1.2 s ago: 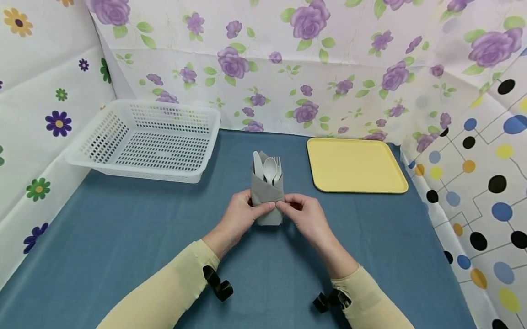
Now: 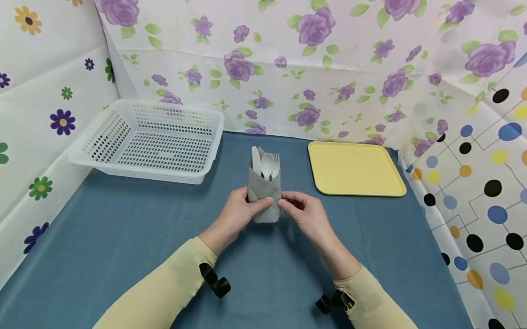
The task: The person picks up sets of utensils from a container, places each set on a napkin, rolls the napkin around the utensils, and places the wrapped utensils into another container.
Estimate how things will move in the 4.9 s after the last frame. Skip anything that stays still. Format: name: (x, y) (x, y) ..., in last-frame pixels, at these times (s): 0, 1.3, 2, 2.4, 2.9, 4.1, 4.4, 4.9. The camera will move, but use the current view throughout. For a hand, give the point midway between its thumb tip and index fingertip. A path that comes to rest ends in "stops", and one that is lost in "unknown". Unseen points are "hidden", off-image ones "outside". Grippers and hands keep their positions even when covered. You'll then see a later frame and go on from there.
gray napkin bundle with white utensils: (264, 186) (256, 180) (240, 168) (216, 153) (194, 142) (182, 141) (181, 144) (182, 149)
left hand: (268, 194) (259, 187) (242, 175) (220, 162) (198, 151) (182, 147) (180, 150) (182, 157)
right hand: (275, 198) (266, 195) (257, 191) (241, 190) (220, 185) unknown

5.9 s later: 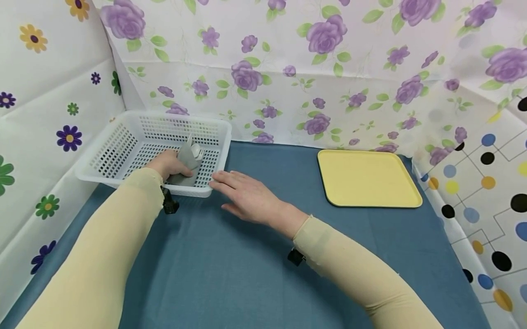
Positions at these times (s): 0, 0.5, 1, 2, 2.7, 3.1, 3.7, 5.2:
gray napkin bundle with white utensils: (189, 162) (188, 162) (188, 163) (187, 164) (192, 163) (199, 163) (202, 165) (205, 165)
left hand: (188, 168) (184, 168) (183, 169) (177, 163) (190, 172) (197, 172) stops

